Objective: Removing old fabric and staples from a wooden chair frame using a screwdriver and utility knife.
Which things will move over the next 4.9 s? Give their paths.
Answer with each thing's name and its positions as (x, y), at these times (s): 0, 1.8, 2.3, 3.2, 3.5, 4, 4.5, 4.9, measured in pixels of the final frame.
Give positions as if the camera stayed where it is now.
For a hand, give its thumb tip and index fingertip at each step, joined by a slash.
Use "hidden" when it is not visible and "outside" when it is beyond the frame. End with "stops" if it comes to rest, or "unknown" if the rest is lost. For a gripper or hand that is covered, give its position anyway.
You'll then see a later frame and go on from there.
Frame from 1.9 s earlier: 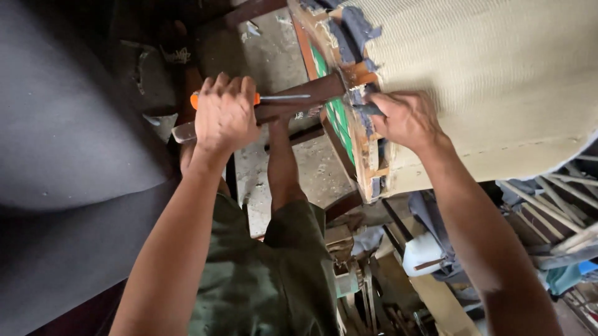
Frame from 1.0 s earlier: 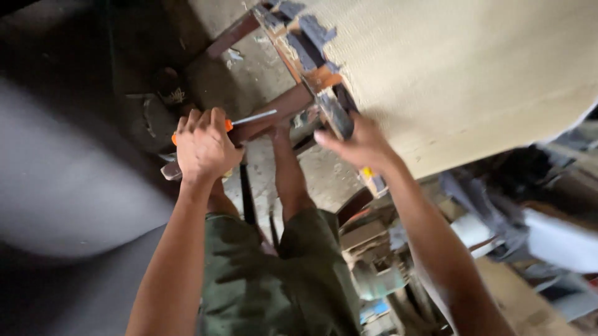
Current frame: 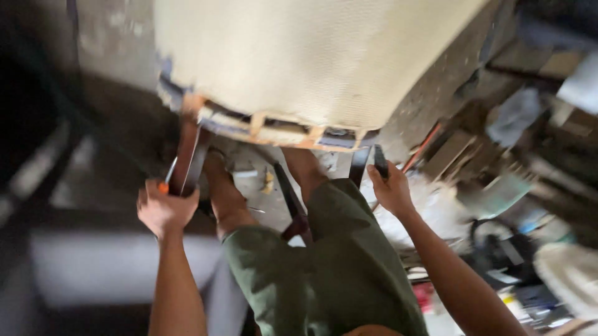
wooden chair with beige woven backing: (290, 65) (410, 71) (410, 71) (410, 71) (410, 71) (383, 52) (382, 41) (377, 40)
orange-handled screwdriver: (164, 186) (254, 260) (323, 279) (511, 305) outside (272, 150) (259, 133) (262, 134)
black and yellow utility knife: (381, 163) (446, 232) (485, 150) (547, 111) (559, 108) (398, 111) (377, 122) (370, 130)
left hand: (193, 189)/(163, 188) (283, 235)/(257, 248) (343, 269)/(326, 273) (559, 309)/(515, 290) outside (308, 123)/(267, 141) (295, 120)/(240, 126) (294, 121)/(253, 121)
right hand: (368, 168)/(376, 176) (443, 219)/(445, 224) (477, 139)/(477, 134) (530, 109)/(528, 113) (550, 99)/(540, 115) (402, 122)/(398, 109) (385, 130)/(381, 121) (382, 137)/(371, 122)

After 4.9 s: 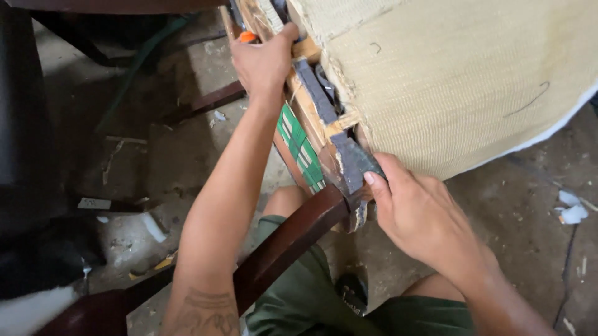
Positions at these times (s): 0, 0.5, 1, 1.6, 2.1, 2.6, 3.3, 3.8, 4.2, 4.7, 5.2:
wooden chair with beige woven backing: (420, 93) (414, 86) (423, 93) (425, 106) (430, 109) (423, 92) (425, 110) (431, 106) (431, 103) (430, 106) (426, 108)
black and yellow utility knife: (361, 160) (350, 153) (350, 159) (369, 200) (380, 215) (355, 153) (376, 220) (365, 151) (407, 157) (382, 185) (374, 199)
left hand: (292, 33)/(251, 41) (289, 30)/(254, 38) (291, 33)/(258, 37) (288, 35)/(264, 39) (286, 31)/(261, 40) (291, 32)/(260, 43) (281, 33)/(265, 33) (291, 33)/(263, 46) stops
right hand: (371, 179)/(368, 159) (358, 173)/(360, 144) (357, 181)/(360, 153) (369, 223)/(375, 192) (381, 235)/(383, 208) (358, 174)/(363, 151) (376, 238)/(380, 210) (342, 168)/(364, 187) (403, 148)/(406, 149) (370, 185)/(379, 206) (378, 217)/(380, 200)

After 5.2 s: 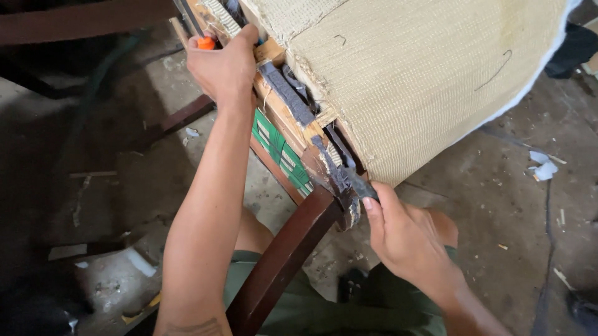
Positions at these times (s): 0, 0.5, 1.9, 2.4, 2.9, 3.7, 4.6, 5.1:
wooden chair with beige woven backing: (397, 89) (391, 96) (386, 73) (397, 90) (393, 98) (395, 76) (364, 7) (368, 15)
black and yellow utility knife: (363, 188) (351, 188) (389, 174) (355, 186) (361, 192) (369, 165) (271, 63) (263, 63)
left hand: (252, 36)/(218, 52) (247, 34)/(210, 53) (249, 31)/(220, 47) (249, 34)/(216, 49) (252, 40)/(221, 46) (255, 27)/(225, 41) (248, 25)/(220, 44) (246, 29)/(222, 44)
right hand: (369, 205)/(368, 188) (353, 207)/(362, 201) (378, 186)/(388, 183) (357, 198)/(372, 200) (358, 209)/(376, 205) (354, 167)/(369, 189) (282, 66)/(299, 79) (273, 67)/(303, 80)

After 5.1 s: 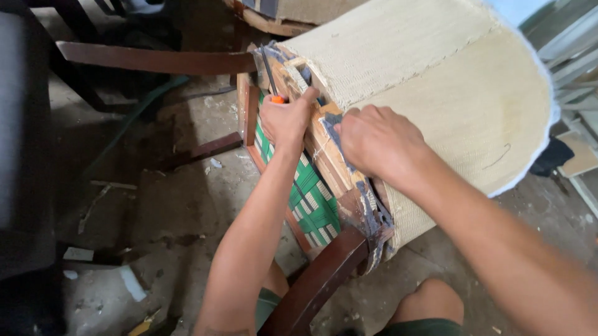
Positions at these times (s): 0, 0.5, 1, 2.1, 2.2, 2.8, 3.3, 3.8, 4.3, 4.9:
wooden chair with beige woven backing: (411, 103) (407, 105) (407, 128) (410, 100) (409, 102) (407, 107) (408, 111) (418, 106) (426, 105) (418, 104)
black and yellow utility knife: (335, 122) (343, 136) (373, 181) (337, 125) (336, 123) (377, 134) (375, 139) (353, 110) (361, 94) (367, 106)
right hand: (346, 127)/(360, 140) (347, 145)/(371, 156) (376, 191)/(399, 201) (346, 126)/(364, 140) (344, 123)/(363, 139) (365, 154)/(388, 160) (365, 159)/(383, 176) (337, 131)/(348, 134) (346, 130)/(365, 130) (348, 146)/(371, 102)

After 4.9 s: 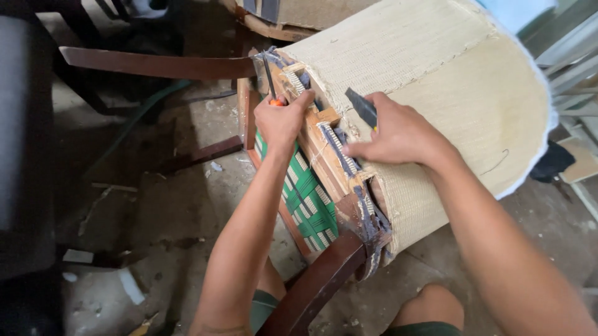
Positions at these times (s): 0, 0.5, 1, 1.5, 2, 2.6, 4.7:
wooden chair with beige woven backing: (416, 107) (391, 132) (381, 128) (381, 128) (381, 128) (381, 128) (410, 184)
orange-handled screwdriver: (275, 100) (268, 104) (246, 167) (153, 139) (24, 102) (75, 83) hidden
black and yellow utility knife: (363, 108) (354, 113) (439, 213) hidden hidden outside outside
left hand: (311, 98)/(288, 110) (306, 97)/(279, 109) (286, 143)/(261, 178) unknown
right hand: (343, 148)/(367, 104) (349, 168)/(356, 115) (431, 230)/(430, 228) outside outside outside outside

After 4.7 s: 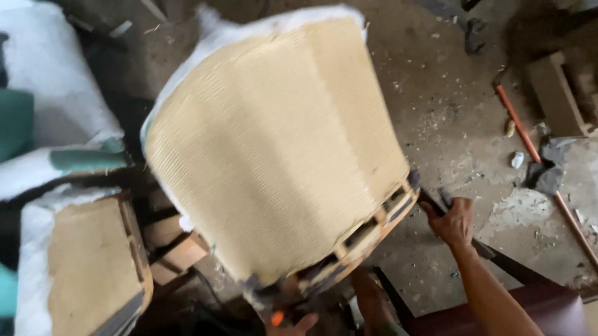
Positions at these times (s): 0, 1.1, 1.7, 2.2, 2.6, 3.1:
wooden chair with beige woven backing: (280, 163) (343, 179) (328, 166) (277, 186) (265, 179) (285, 179)
orange-handled screwdriver: hidden (255, 279) (246, 268) (209, 307) (202, 303) (205, 296)
black and yellow utility knife: (447, 199) (501, 253) (463, 246) (433, 241) (406, 215) (412, 220)
right hand: (425, 204)/(452, 204) (458, 271)/(494, 263) (328, 270)/(356, 262) (399, 263)/(435, 265) (381, 237)/(411, 246) (396, 230)/(419, 252)

